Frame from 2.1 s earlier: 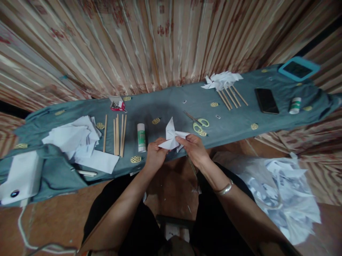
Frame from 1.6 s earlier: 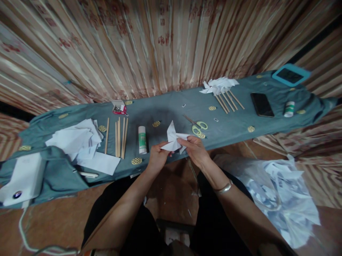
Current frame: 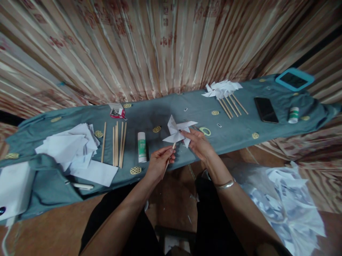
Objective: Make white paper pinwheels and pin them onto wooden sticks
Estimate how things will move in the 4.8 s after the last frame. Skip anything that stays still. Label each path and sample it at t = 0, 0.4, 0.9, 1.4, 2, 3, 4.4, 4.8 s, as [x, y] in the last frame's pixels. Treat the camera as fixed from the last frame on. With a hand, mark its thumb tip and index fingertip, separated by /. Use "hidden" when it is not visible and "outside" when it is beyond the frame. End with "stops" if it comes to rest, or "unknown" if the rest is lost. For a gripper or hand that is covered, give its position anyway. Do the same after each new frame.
white paper pinwheel on a wooden stick: [178, 133] [176, 126] [178, 122] [179, 121] [179, 122] [185, 128] [183, 127] [183, 125]
left hand: [177, 149]/[175, 148] [177, 142]/[173, 141] [179, 139]/[176, 138] [180, 138]/[176, 136] [179, 138]/[175, 137] [182, 144]/[179, 142] stops
right hand: [181, 132]/[181, 132] [187, 131]/[188, 135] [181, 132]/[185, 138] [180, 131]/[183, 135] [186, 126]/[187, 130] [200, 114]/[192, 122] [191, 124]/[189, 125] [191, 125]/[190, 127]

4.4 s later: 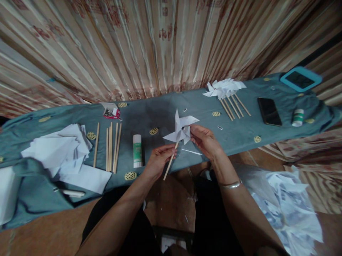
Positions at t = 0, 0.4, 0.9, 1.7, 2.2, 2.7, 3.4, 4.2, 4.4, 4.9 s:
white paper pinwheel on a wooden stick: [182, 131] [182, 129] [180, 129] [170, 132] [175, 132] [172, 131] stops
left hand: [179, 150]/[177, 146] [180, 149]/[177, 145] [181, 151]/[176, 146] [174, 152]/[170, 147] stops
right hand: [190, 129]/[188, 129] [190, 130]/[189, 130] [188, 132]/[185, 130] [179, 134]/[178, 137] [185, 132]/[186, 130] [182, 136]/[183, 140] [177, 139]/[180, 143] [188, 128]/[190, 139] [194, 125]/[194, 130] [185, 131]/[187, 133]

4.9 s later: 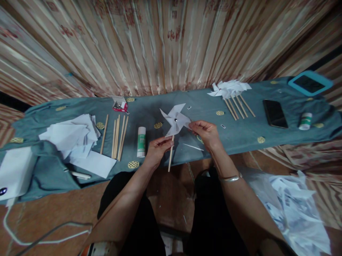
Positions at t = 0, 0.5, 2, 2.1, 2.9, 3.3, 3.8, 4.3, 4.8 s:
white paper pinwheel on a wooden stick: [175, 122] [172, 121] [174, 123] [173, 122] [168, 121] [168, 121] [169, 122] [178, 124] [178, 125]
right hand: [188, 124]/[190, 127] [180, 129]/[183, 132] [190, 121]/[191, 124] [187, 123]/[189, 126] [176, 132]/[180, 135] [172, 136]/[177, 139] [172, 136]/[176, 143] [193, 121]/[192, 122] [185, 126]/[186, 125]

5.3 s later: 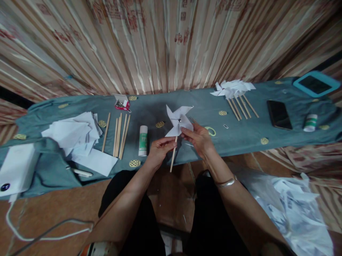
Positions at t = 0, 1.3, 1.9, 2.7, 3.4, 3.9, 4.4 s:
white paper pinwheel on a wooden stick: [179, 122] [204, 79] [211, 86] [218, 92] stops
white square paper sheet: hidden hidden hidden hidden hidden [27, 147] [71, 137]
left hand: [179, 143]/[177, 138] [169, 134]/[167, 130] [172, 136]/[170, 132] [172, 138]/[170, 134] [151, 157]/[153, 155] [53, 157]/[65, 149] [73, 151]/[78, 143]
right hand: [180, 128]/[183, 128] [199, 115]/[201, 121] unknown

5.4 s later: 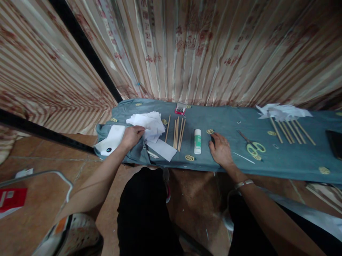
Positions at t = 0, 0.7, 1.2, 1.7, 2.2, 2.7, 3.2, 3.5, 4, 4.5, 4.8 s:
white square paper sheet: [148, 124] [140, 120] [177, 110] [228, 150] [230, 149] [225, 149] stops
left hand: [143, 131]/[146, 131] [138, 123]/[136, 124] [173, 126]/[170, 125] [222, 158]/[224, 159] [226, 159]/[231, 153] [222, 170]/[227, 160] stops
right hand: [210, 142]/[210, 135] [210, 141]/[210, 134] [210, 141]/[209, 134] [238, 164]/[240, 150] [234, 153]/[231, 154] [233, 148]/[230, 150] [230, 147]/[228, 149] [230, 147]/[228, 149] [230, 149]/[229, 147] [241, 155]/[242, 148] [244, 153]/[239, 148]

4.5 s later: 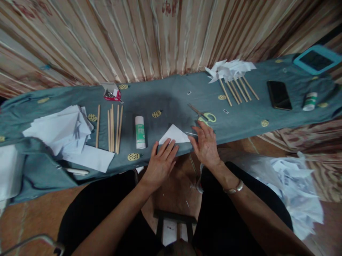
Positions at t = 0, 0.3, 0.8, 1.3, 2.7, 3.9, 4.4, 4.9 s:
left hand: [172, 159]/[178, 147] [172, 160]/[178, 147] [171, 159]/[179, 147] [164, 163]/[170, 150] [172, 151]/[176, 149] [176, 162]/[179, 146] stops
right hand: [191, 136]/[192, 128] [191, 135]/[188, 129] [181, 136]/[182, 130] [195, 137]/[195, 128] [188, 146]/[181, 144] [185, 141]/[187, 145] [186, 141]/[187, 145] [182, 141]/[186, 144]

